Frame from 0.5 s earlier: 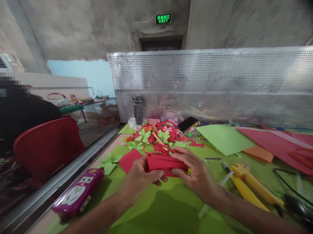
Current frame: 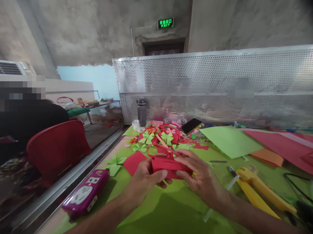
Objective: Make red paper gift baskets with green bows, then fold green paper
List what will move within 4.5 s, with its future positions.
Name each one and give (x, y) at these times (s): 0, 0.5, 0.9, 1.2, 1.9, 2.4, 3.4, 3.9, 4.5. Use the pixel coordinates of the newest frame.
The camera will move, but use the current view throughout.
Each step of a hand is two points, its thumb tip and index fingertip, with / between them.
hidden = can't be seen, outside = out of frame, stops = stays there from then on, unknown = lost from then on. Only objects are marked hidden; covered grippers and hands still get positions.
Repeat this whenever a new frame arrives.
red paper gift basket: (169, 167) (168, 168) (168, 168) (166, 163) (168, 166) (168, 165) (169, 168) (173, 162) (162, 164)
left hand: (169, 170)/(168, 162) (166, 167)/(165, 154) (164, 167)/(163, 159) (156, 165)/(158, 154) (158, 159)/(162, 156) (161, 170)/(166, 169) (170, 181)/(168, 161) (164, 162)/(164, 155) (162, 160)/(161, 164)
right hand: (178, 170)/(173, 159) (179, 171)/(170, 160) (178, 172)/(173, 155) (178, 166)/(179, 144) (177, 167)/(177, 159) (176, 164)/(173, 155) (170, 189)/(171, 159) (184, 167)/(178, 150) (174, 185)/(162, 172)

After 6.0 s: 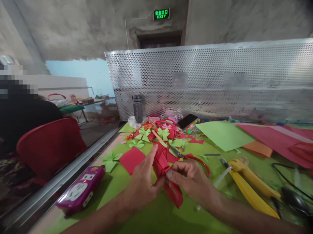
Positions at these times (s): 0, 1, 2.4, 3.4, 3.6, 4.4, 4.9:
red paper gift basket: (165, 174) (165, 166) (157, 160) (154, 157) (154, 156) (156, 157) (157, 158)
left hand: (165, 174)/(156, 145) (160, 170)/(168, 153) (152, 152)/(157, 155) (150, 149)/(156, 149) (152, 150)/(157, 150) (156, 154)/(160, 153) (157, 155)/(160, 156)
right hand: (164, 172)/(173, 183) (166, 170)/(168, 181) (170, 162)/(165, 157) (162, 182)/(165, 155) (163, 180)/(167, 155) (165, 174)/(166, 158) (166, 171)/(166, 161)

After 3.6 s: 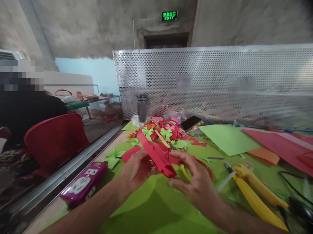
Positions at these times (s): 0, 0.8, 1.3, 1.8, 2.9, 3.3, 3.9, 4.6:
red paper gift basket: (157, 155) (160, 156) (160, 157) (160, 157) (160, 159) (157, 153) (166, 152) (167, 156)
left hand: (155, 149)/(160, 150) (160, 153)/(163, 153) (160, 155)/(163, 155) (161, 156)/(163, 156) (160, 156)/(162, 155) (152, 151)/(153, 149) (152, 146)/(158, 146) (150, 145)/(157, 146)
right hand: (166, 179)/(170, 155) (168, 173)/(169, 158) (170, 171)/(170, 160) (174, 171)/(169, 160) (171, 169)/(169, 158) (171, 171)/(172, 155) (175, 158)/(175, 146) (178, 150)/(175, 157)

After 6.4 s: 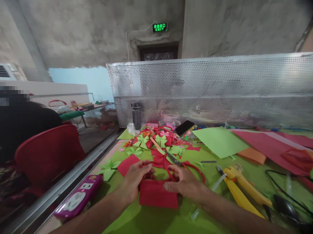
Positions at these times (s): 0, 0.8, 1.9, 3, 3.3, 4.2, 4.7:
green paper bow: (134, 151) (134, 151) (134, 151) (134, 151) (134, 151) (137, 146) (155, 138)
left hand: (155, 166)/(151, 164) (145, 160)/(148, 158) (154, 173)/(154, 165) (150, 172)/(147, 166) (150, 172)/(148, 166) (151, 170)/(147, 165) (148, 165)/(147, 160)

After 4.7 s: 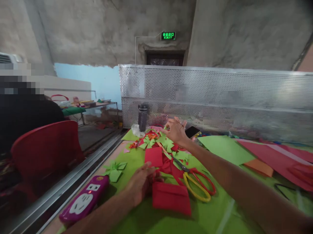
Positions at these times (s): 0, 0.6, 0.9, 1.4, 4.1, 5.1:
green paper bow: (166, 141) (183, 174) (184, 183) (176, 170) (152, 163) (152, 163)
yellow hot glue gun: (251, 187) (251, 187) (251, 187) (251, 187) (204, 185) (203, 178)
left hand: (156, 168)/(153, 164) (175, 164)/(172, 169) (186, 179)/(179, 184) (175, 171)/(168, 173) (161, 178)/(152, 188) (163, 183)/(154, 194)
right hand: (163, 130)/(165, 130) (173, 159)/(180, 159) (173, 169)/(179, 168) (200, 161)/(197, 158) (209, 207)/(203, 203) (197, 189)/(194, 186)

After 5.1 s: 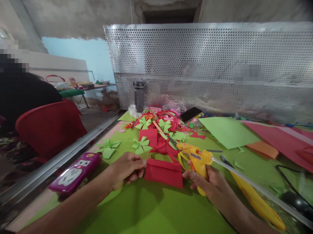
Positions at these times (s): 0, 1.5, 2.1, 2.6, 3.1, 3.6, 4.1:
red paper gift basket: (164, 174) (163, 150) stops
yellow hot glue gun: (197, 159) (198, 177) (197, 178) (196, 180) (195, 181) (198, 180) (195, 182)
left hand: (151, 162)/(143, 172) (148, 154)/(146, 160) stops
right hand: (188, 169)/(185, 166) (194, 192)/(196, 191) (193, 192)/(195, 190) (191, 193)/(194, 191) (190, 194)/(192, 192) (192, 192)/(191, 192) (190, 195)/(192, 193)

